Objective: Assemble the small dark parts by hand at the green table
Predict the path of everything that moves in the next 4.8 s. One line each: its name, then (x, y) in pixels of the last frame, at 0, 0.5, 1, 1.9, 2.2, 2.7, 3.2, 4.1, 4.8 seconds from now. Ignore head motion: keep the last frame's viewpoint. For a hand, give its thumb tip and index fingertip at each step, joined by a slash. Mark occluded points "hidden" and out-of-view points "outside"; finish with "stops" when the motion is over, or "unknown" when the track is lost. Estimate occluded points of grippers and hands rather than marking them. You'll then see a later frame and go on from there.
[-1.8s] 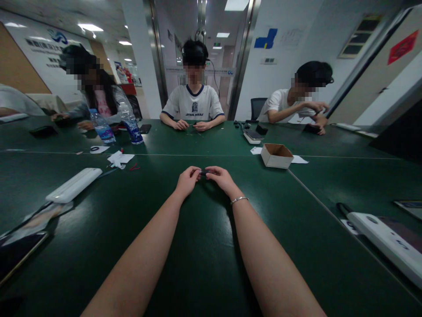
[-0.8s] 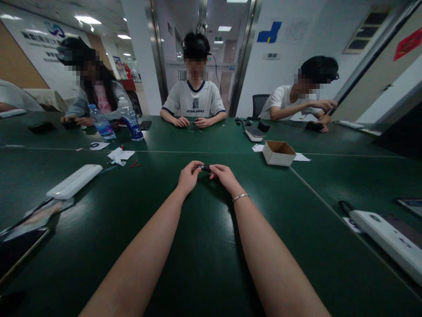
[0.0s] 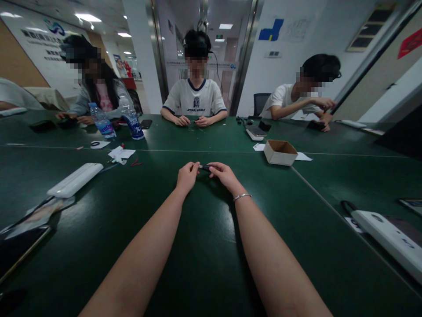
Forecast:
left hand: (198, 163)/(199, 170) (199, 162)/(199, 172) (198, 162)/(198, 175) (202, 166)/(200, 172) (202, 168)/(202, 162) (200, 166)/(200, 164) (200, 166)/(201, 163) (200, 167)/(203, 165) (202, 169)/(204, 166)

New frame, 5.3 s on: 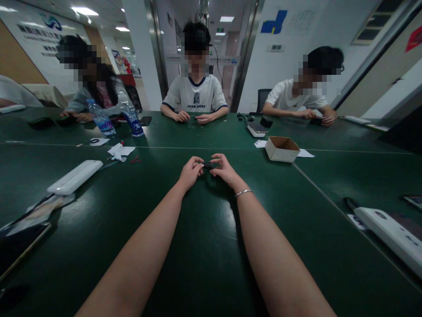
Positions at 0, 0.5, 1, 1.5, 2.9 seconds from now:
left hand: (202, 165)/(203, 163) (202, 165)/(203, 164) (200, 165)/(203, 163) (201, 165)/(203, 164) (199, 161)/(200, 175)
right hand: (207, 169)/(212, 158) (211, 159)/(209, 161) (208, 169)/(210, 159) (209, 164)/(211, 160) (208, 172)/(208, 163)

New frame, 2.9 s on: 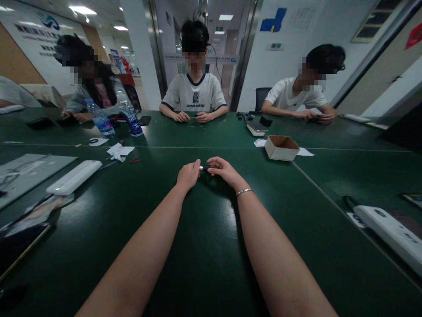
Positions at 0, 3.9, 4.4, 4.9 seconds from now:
left hand: (199, 161)/(199, 174) (204, 168)/(205, 169) (206, 171)/(203, 164) (202, 168)/(205, 161)

